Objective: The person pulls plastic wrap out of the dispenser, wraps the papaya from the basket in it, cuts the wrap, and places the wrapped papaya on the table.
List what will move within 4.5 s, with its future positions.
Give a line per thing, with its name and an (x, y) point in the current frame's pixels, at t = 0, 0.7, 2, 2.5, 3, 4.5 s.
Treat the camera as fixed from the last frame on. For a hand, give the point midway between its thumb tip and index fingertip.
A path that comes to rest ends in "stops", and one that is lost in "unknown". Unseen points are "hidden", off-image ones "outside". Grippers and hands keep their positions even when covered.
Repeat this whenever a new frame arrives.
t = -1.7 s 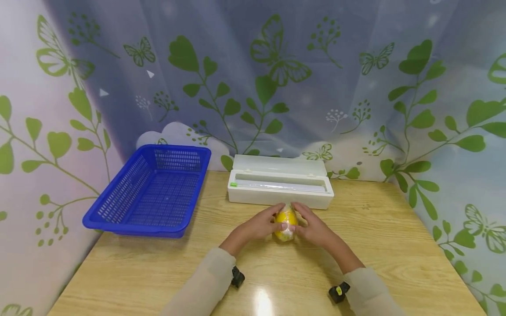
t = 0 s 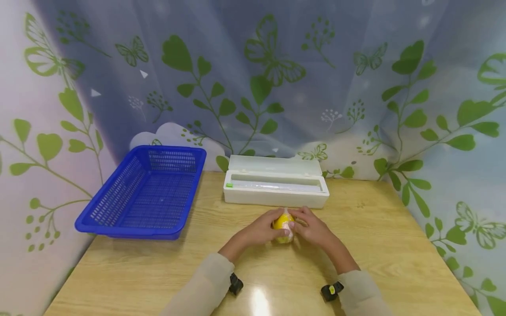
left hand: (287, 216) (282, 214) (275, 219) (270, 214) (268, 219) (274, 220)
right hand: (286, 213) (280, 211) (282, 217) (272, 219) (277, 220) (282, 223)

